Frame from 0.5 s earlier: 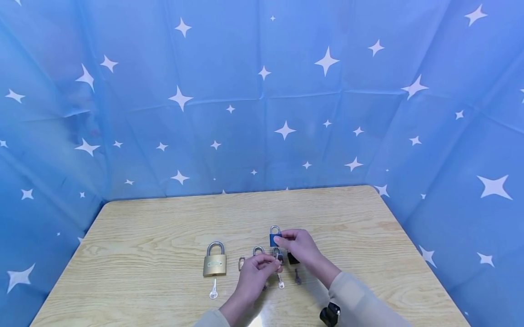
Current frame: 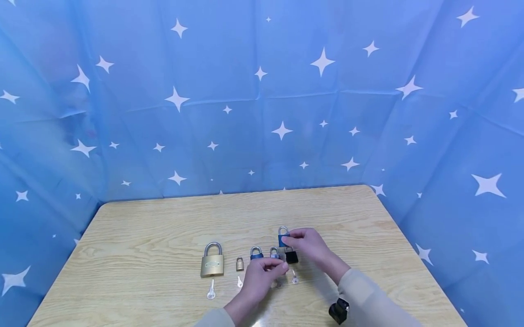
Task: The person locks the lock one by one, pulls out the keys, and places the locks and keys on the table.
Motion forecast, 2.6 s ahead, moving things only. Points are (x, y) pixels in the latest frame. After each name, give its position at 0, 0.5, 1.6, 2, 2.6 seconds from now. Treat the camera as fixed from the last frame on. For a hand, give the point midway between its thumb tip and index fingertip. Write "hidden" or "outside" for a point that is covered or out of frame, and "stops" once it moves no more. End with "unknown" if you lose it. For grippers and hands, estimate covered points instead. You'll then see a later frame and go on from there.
small blue padlock: (283, 238) (300, 240) (306, 254) stops
small silver key: (286, 261) (302, 263) (309, 272) stops
left hand: (294, 265) (311, 270) (318, 281) stops
right hand: (290, 237) (306, 242) (317, 256) (319, 256) (323, 245)

